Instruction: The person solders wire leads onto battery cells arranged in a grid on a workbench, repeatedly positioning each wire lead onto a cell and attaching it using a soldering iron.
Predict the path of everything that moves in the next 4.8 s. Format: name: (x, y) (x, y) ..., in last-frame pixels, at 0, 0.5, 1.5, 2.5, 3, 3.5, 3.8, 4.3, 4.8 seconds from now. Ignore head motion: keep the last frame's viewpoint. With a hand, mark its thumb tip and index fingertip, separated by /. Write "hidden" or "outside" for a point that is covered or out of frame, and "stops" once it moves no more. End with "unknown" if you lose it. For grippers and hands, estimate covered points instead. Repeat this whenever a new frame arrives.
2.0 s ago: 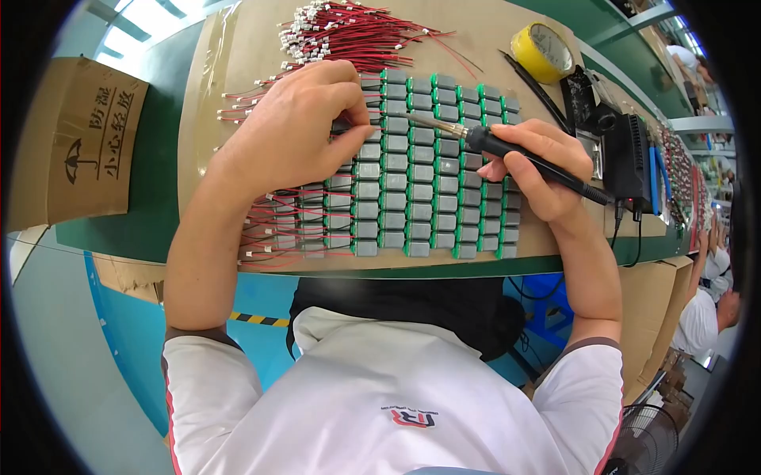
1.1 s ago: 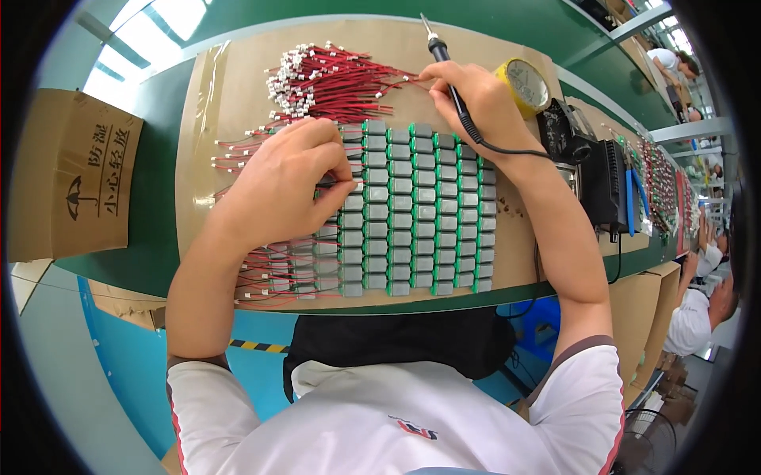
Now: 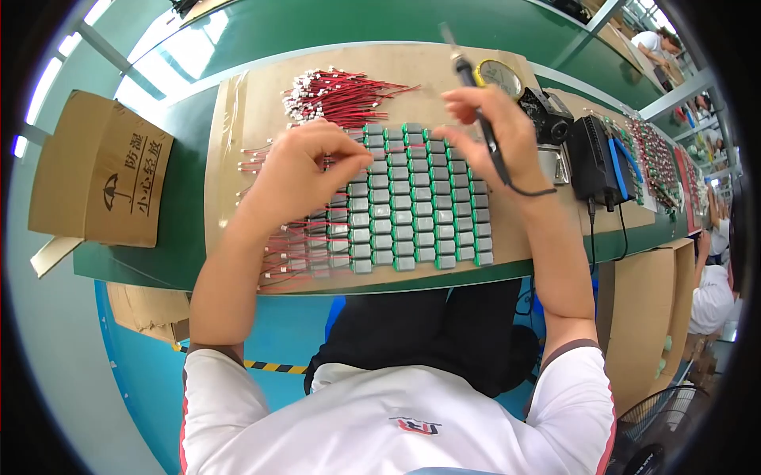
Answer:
black soldering iron: (478, 107) (472, 121) (477, 129) (458, 186) stops
red and black wire lead with white connector: (402, 146) (397, 139) (347, 160) (342, 177) stops
left hand: (362, 163)/(364, 156) (367, 151)/(363, 149) (349, 163)/(341, 163) (346, 177)/(336, 174) stops
right hand: (441, 127)/(449, 97) (433, 137)/(439, 114) (461, 139)/(450, 98) (456, 190)/(440, 169) (456, 192)/(441, 171) (461, 191)/(442, 171) (456, 193)/(441, 171) (453, 199)/(441, 173) (461, 191)/(445, 169)

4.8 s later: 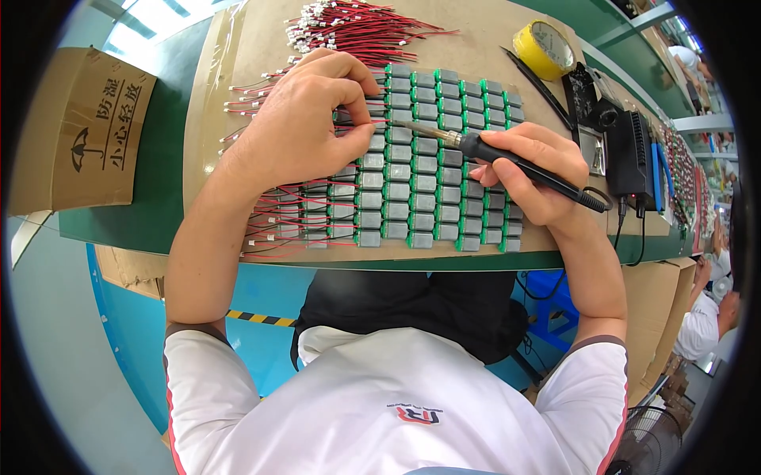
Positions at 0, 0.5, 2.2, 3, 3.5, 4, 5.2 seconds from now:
black soldering iron: (499, 157) (527, 110) (500, 168) (492, 173) (490, 176) (491, 178) (473, 27)
right hand: (498, 161)/(484, 132) (505, 126)/(491, 92) (494, 177)/(487, 140) (483, 185)/(480, 150) (483, 184)/(479, 152) (483, 186)/(478, 155) (460, 30)/(445, 15)

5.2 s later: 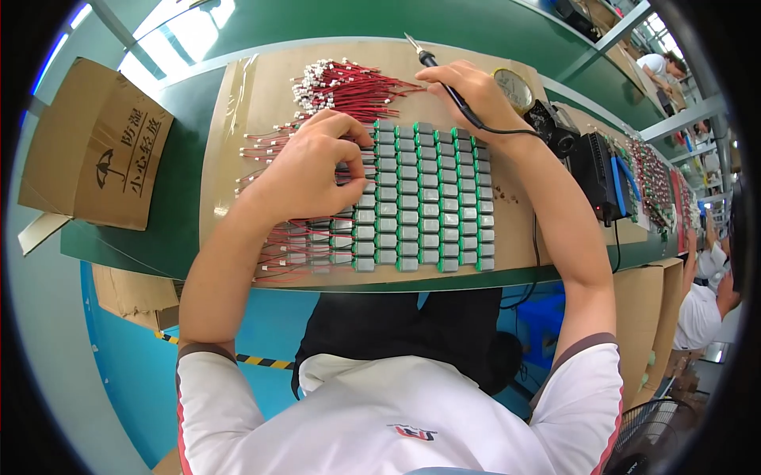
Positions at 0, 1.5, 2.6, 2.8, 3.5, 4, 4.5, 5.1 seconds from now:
black soldering iron: (445, 83) (437, 169) (468, 205) (468, 207) (466, 209) (466, 209) (471, 207) (471, 206)
red and black wire lead with white connector: (410, 85) (370, 183) (352, 186) stops
left hand: (356, 183)/(350, 178) (378, 199)/(381, 188) (361, 186)/(349, 184) stops
right hand: (434, 86)/(422, 75) (406, 187)/(400, 166) (468, 210)/(458, 186) (467, 213)/(457, 188) (464, 218)/(456, 192) (465, 218)/(456, 192) (471, 212)/(462, 189) (469, 211)/(463, 186)

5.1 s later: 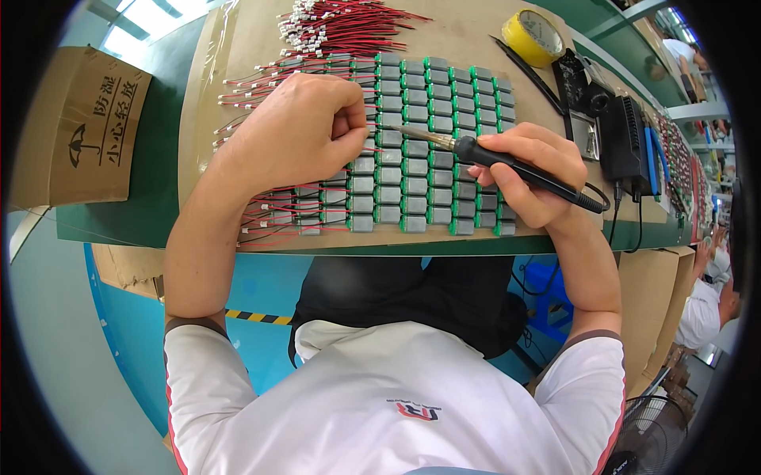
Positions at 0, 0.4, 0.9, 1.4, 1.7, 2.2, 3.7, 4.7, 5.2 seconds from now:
black soldering iron: (493, 159) (493, 160) (493, 161) (488, 167) (486, 167) (485, 169) (429, 9) (471, 96) (478, 102)
red and black wire lead with white connector: hidden hidden hidden hidden hidden hidden (397, 14) (393, 102) (393, 103)
left hand: (357, 132)/(346, 126) (361, 134)/(353, 122) (356, 148)/(348, 135) (354, 143)/(344, 133) (353, 141)/(343, 133) (353, 142)/(343, 134) (350, 150)/(341, 144) (375, 122)/(372, 91) (383, 122)/(379, 119)
right hand: (490, 165)/(484, 134) (490, 166)/(483, 136) (493, 167)/(484, 137) (489, 176)/(475, 148) (487, 177)/(475, 149) (485, 179)/(475, 151) (421, 16)/(408, 5) (445, 114)/(437, 89) (441, 124)/(436, 94)

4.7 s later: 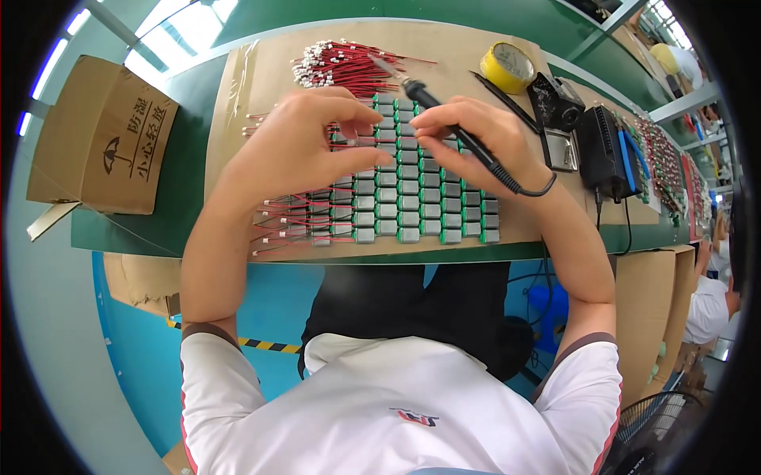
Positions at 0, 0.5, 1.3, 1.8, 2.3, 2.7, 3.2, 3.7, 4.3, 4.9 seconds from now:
black soldering iron: (449, 123) (456, 128) (452, 127) (495, 165) (470, 184) (467, 185) (467, 188) (472, 188) (486, 150) (406, 150)
red and black wire lead with white connector: (388, 133) (388, 134) (383, 141) (341, 145) (348, 169) stops
left hand: (374, 150)/(371, 125) (381, 150)/(378, 148) (388, 156)/(388, 148) (354, 151)/(345, 148) (357, 174)/(346, 169) (359, 172)/(344, 172) unknown
right hand: (430, 141)/(421, 120) (427, 149)/(421, 124) (422, 145)/(418, 130) (490, 174)/(479, 140) (470, 191)/(456, 167) (466, 193)/(453, 169) (463, 198)/(453, 170) (469, 195)/(458, 171) (476, 159)/(462, 133) (387, 170)/(372, 144)

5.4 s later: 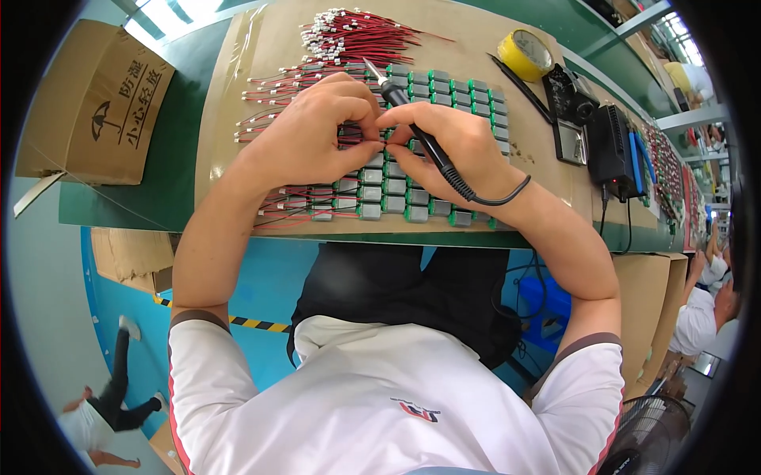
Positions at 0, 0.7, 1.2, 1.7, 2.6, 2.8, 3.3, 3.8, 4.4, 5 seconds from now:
black soldering iron: (420, 129) (486, 178) (482, 183) (481, 184) (496, 164) (517, 96) (451, 33) (489, 52) (463, 149) (475, 135)
red and black wire lead with white connector: hidden hidden hidden hidden hidden hidden (415, 33) (440, 51) (421, 158) (413, 150)
left hand: (369, 149)/(361, 137) (363, 156)/(352, 151) unknown
right hand: (399, 147)/(385, 120) (485, 182)/(473, 154) (480, 190)/(468, 164) (482, 192)/(469, 166) (499, 169)/(485, 144) (501, 94)/(490, 67) (442, 34)/(431, 22) (470, 60)/(459, 38) (442, 163)/(439, 143) (445, 153)/(440, 129)

